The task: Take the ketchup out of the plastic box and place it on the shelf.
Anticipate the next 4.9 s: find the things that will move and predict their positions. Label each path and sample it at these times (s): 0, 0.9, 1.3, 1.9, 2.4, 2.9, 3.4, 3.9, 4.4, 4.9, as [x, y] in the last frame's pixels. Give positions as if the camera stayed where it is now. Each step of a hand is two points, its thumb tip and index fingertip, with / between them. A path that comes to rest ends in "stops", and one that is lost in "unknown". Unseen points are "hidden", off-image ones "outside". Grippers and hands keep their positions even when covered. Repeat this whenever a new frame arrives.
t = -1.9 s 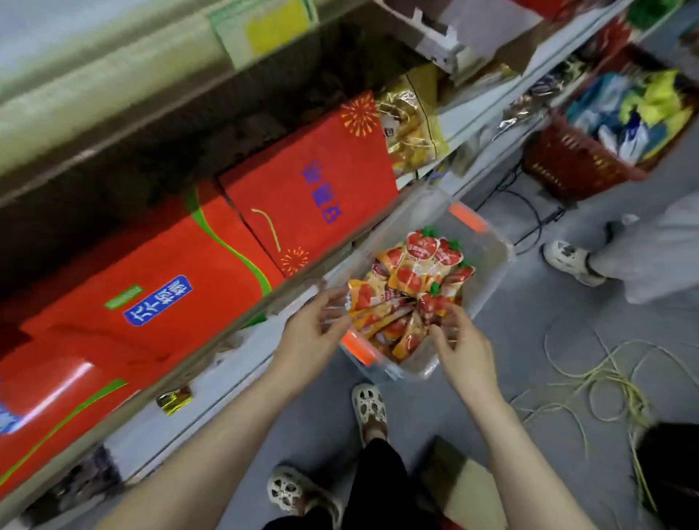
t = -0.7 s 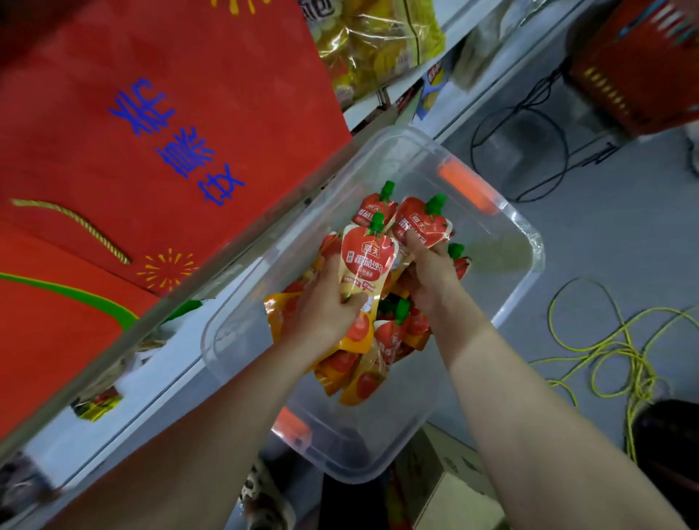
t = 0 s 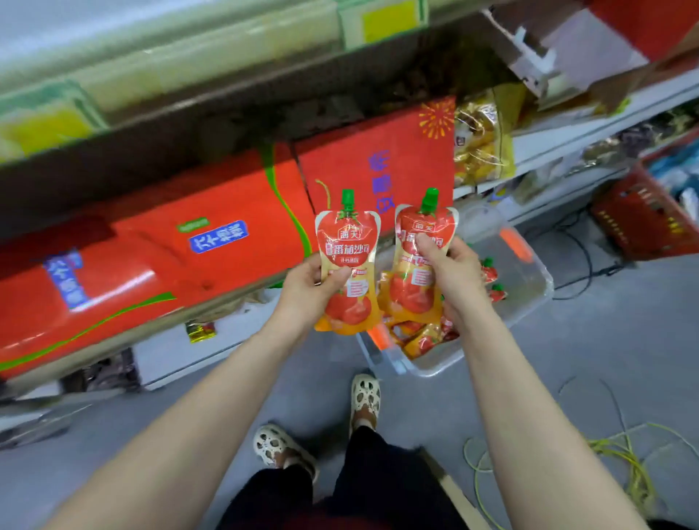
red ketchup pouch with green cap: [348, 269] outside outside outside outside outside outside outside outside outside
red ketchup pouch with green cap: [418, 260] outside outside outside outside outside stops
left hand: [347, 274]/[347, 263] outside outside outside outside outside outside outside outside outside

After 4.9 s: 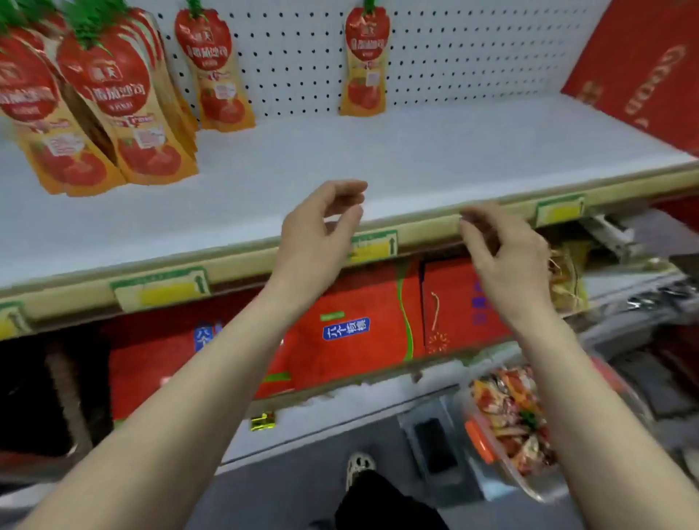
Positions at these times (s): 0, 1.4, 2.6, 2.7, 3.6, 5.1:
red ketchup pouch with green cap: hidden [541, 379] [444, 355] [404, 347] [153, 131] [229, 76]
red ketchup pouch with green cap: hidden [550, 395] [489, 368] [464, 347] [243, 93] [184, 50]
left hand: [355, 209]/[366, 188] [532, 403]/[523, 362] [438, 354]/[429, 334] [402, 341]/[391, 318] [171, 134]/[159, 121] [229, 141]/[206, 122]
right hand: [465, 223]/[460, 213] [542, 387]/[553, 395] [491, 321]/[480, 324] [464, 297]/[453, 302] [227, 16]/[228, 14] [236, 46]/[232, 46]

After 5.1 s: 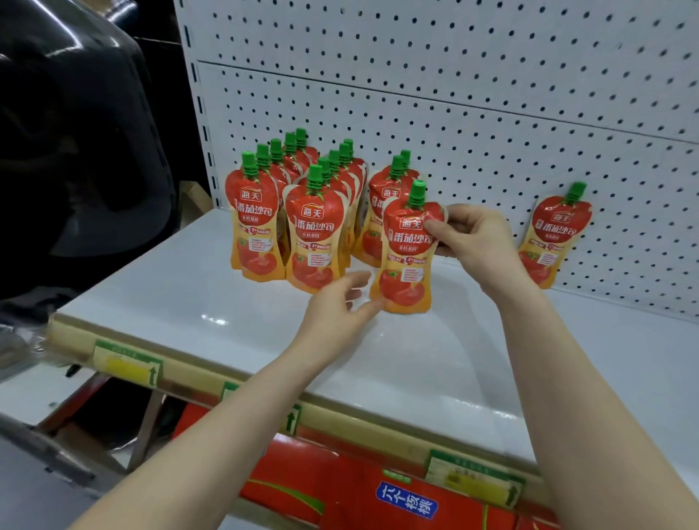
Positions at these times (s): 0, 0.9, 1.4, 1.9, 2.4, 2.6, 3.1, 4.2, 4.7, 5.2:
red ketchup pouch with green cap: [408, 255] [383, 229] [384, 213] stops
red ketchup pouch with green cap: hidden hidden hidden hidden outside outside outside outside [281, 344] [282, 277]
red ketchup pouch with green cap: hidden hidden hidden hidden hidden hidden outside outside [438, 378] [382, 256]
left hand: [381, 297]/[369, 268] [384, 293]/[361, 256] [400, 348]/[411, 322] outside outside outside outside outside [271, 350]/[270, 319] [274, 268]/[272, 247]
right hand: [426, 222]/[422, 223] [401, 202]/[397, 198] [527, 344]/[525, 325] outside outside outside outside outside [448, 340]/[461, 342] [388, 236]/[396, 232]

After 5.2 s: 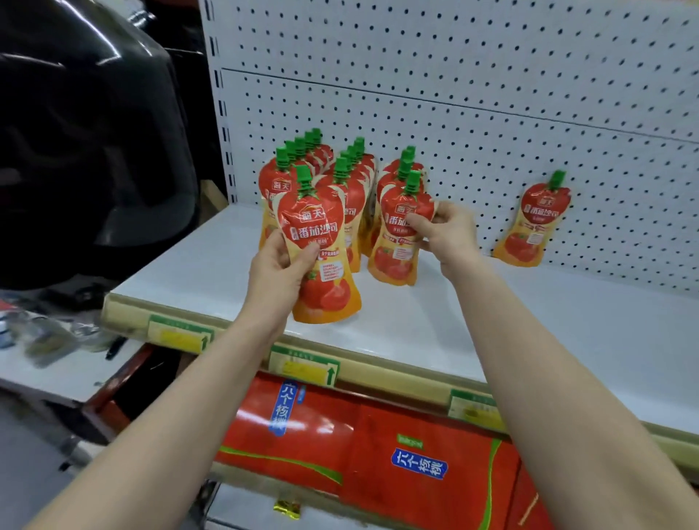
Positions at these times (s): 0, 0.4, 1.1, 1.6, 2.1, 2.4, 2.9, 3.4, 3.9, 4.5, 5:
red ketchup pouch with green cap: [317, 254] [333, 250] [390, 255] [394, 235] [394, 231] stops
red ketchup pouch with green cap: [400, 235] [394, 224] [401, 185] [401, 185] hidden hidden hidden hidden hidden hidden hidden
left hand: [316, 242]/[311, 226] [333, 243]/[327, 223] [371, 267]/[365, 246] [378, 289]/[372, 260] [377, 289]/[371, 259] [387, 289]/[394, 270] outside outside outside outside outside
right hand: [404, 218]/[412, 213] [403, 206]/[412, 199] [413, 213]/[408, 216] [415, 198]/[408, 197] [412, 197]/[407, 196] [453, 238]/[450, 226] outside outside outside outside outside

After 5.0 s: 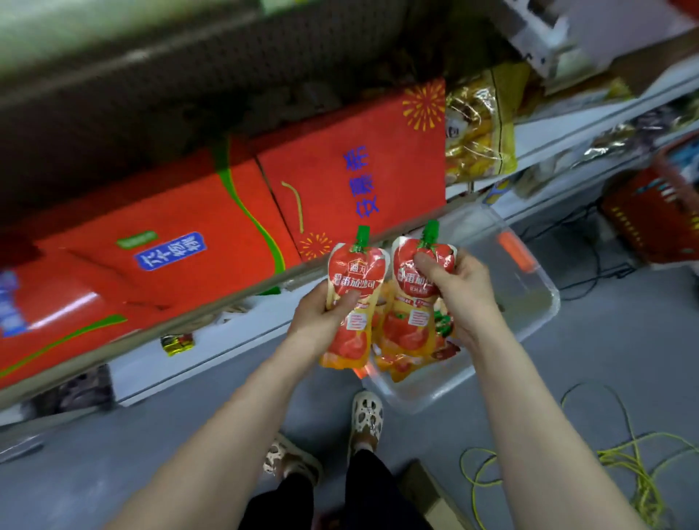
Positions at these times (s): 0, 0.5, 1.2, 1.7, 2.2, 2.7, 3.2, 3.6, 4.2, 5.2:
red ketchup pouch with green cap: [352, 304] outside hidden outside outside outside outside outside outside hidden
red ketchup pouch with green cap: [416, 295] outside hidden outside outside hidden hidden hidden hidden hidden
left hand: [356, 289]/[359, 283] outside unknown
right hand: [416, 256]/[423, 253] outside/[5, 226] unknown

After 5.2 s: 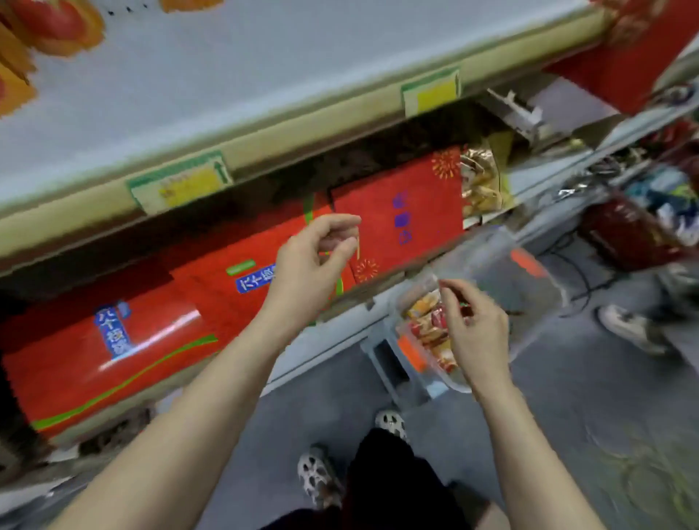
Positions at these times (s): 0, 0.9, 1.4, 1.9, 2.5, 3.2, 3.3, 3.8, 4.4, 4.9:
red ketchup pouch with green cap: hidden [436, 318] [442, 296] [392, 296] [108, 229] outside outside outside outside outside
red ketchup pouch with green cap: hidden [485, 321] [485, 297] [458, 287] [223, 226] outside outside outside outside outside
left hand: [352, 244]/[361, 223] [431, 321]/[428, 306] [445, 286]/[433, 275] [397, 285]/[393, 273] [102, 200]/[90, 173] outside outside outside outside [57, 65]/[16, 31]
right hand: [447, 293]/[439, 284] [489, 312]/[520, 301] [480, 302]/[485, 289] [445, 263]/[443, 266] [186, 122]/[197, 127] outside outside outside outside outside

